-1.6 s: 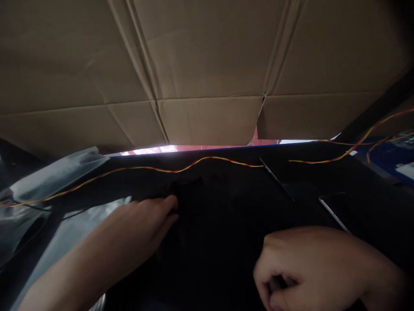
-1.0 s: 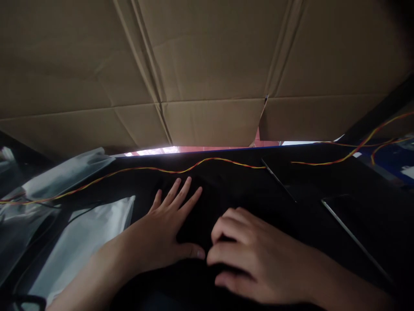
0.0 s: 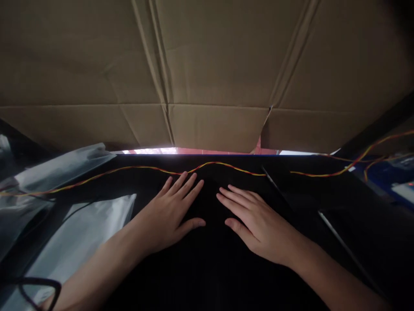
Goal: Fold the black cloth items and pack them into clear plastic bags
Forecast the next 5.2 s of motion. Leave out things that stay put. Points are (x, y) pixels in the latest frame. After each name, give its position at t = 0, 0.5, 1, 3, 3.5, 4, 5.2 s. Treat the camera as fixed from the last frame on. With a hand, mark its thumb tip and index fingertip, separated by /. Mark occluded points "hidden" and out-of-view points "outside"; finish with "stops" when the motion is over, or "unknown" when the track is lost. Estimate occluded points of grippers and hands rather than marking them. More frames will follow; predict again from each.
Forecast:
black cloth: (210, 242) (210, 245) (207, 242) (217, 225) (219, 228) (220, 231) (221, 226)
left hand: (204, 219)/(203, 182) (203, 214)/(206, 185) (178, 188)/(188, 184) (184, 226)/(176, 231) (173, 229)/(172, 233) (204, 232)/(206, 240) (194, 212)/(195, 220)
right hand: (223, 223)/(213, 197) (231, 208)/(221, 193) (240, 191)/(226, 179) unknown

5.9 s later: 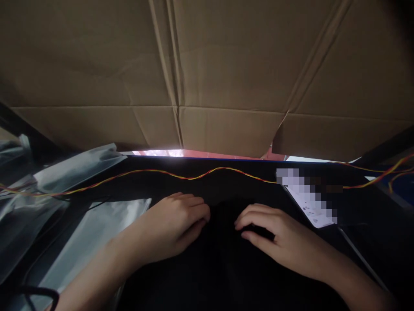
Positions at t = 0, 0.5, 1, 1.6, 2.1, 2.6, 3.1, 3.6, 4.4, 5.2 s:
black cloth: (230, 246) (235, 252) (235, 260) (250, 269) (250, 269) (250, 269) (247, 268) (241, 265) (244, 272) (249, 275)
clear plastic zip bag with barcode label: (97, 246) (97, 246) (101, 289) hidden (200, 302) (190, 295) (188, 281) (188, 293) (197, 292) (209, 291)
left hand: (201, 224)/(205, 232) (196, 221)/(191, 230) (149, 219)/(136, 236) (200, 237)/(213, 238) (181, 245)/(184, 255) (172, 238)/(179, 247) (176, 234)/(185, 239) (193, 240)/(204, 239) (200, 249)/(207, 241) (213, 252)/(219, 256)
right hand: (246, 231)/(237, 234) (237, 245)/(224, 242) (238, 243)/(227, 243) (225, 265)/(212, 270) (222, 264)/(212, 269) (239, 309)/(220, 245) (250, 230)/(236, 210) outside/(202, 270) (243, 234)/(236, 210) (232, 234)/(234, 214)

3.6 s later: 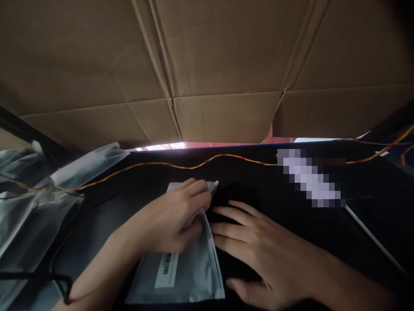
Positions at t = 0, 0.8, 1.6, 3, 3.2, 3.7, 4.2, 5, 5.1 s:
black cloth: (236, 233) (238, 238) (246, 243) (205, 255) (204, 254) (202, 256) (218, 247) (212, 275) (211, 276)
clear plastic zip bag with barcode label: (181, 249) (187, 248) (197, 244) (202, 247) (206, 249) (206, 245) (215, 244) (213, 268) (212, 269)
left hand: (195, 219)/(205, 218) (202, 227)/(208, 220) (213, 228)/(219, 230) (224, 303)/(237, 191) outside/(247, 196) (238, 293)/(242, 194) (228, 215)/(228, 193) (228, 203)/(234, 199) (229, 203)/(232, 205)
right hand: (224, 287)/(205, 244) (241, 211)/(234, 190) (232, 213)/(234, 195) (216, 278)/(202, 259) (196, 272)/(188, 235) (219, 275)/(204, 253) (247, 199)/(234, 201) (232, 203)/(240, 220) (231, 205)/(240, 222)

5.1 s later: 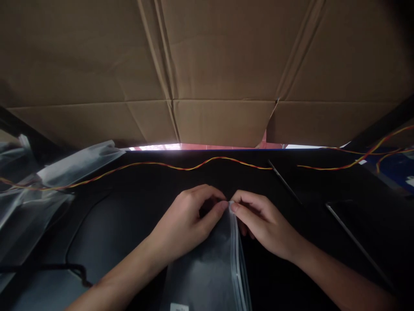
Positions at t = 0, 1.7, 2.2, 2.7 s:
black cloth: (210, 263) (163, 265) (148, 248) (132, 231)
clear plastic zip bag with barcode label: (208, 263) (135, 245) (134, 240) (132, 231)
left hand: (224, 203)/(227, 205) (150, 221)/(165, 207) unknown
right hand: (227, 205)/(235, 221) (230, 220)/(243, 239) (235, 229)/(249, 246) (241, 210)/(264, 227)

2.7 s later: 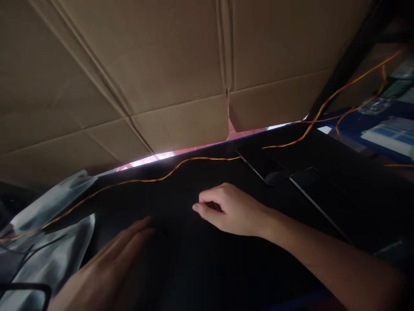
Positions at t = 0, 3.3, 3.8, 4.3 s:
right hand: (195, 207)/(217, 217) (201, 211)/(201, 182) (201, 211)/(201, 182) (207, 196)/(201, 185)

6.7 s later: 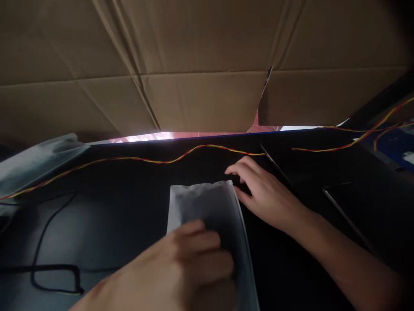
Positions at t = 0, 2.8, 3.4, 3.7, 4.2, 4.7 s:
black cloth: hidden (224, 197) (231, 207) (214, 214) (212, 230) (199, 236)
clear plastic zip bag with barcode label: (208, 242) (2, 241) stops
right hand: (235, 185)/(228, 180) (229, 209)/(220, 188) (259, 173)/(253, 144) (265, 167)/(255, 148) (277, 175)/(256, 160) (230, 209)/(214, 207)

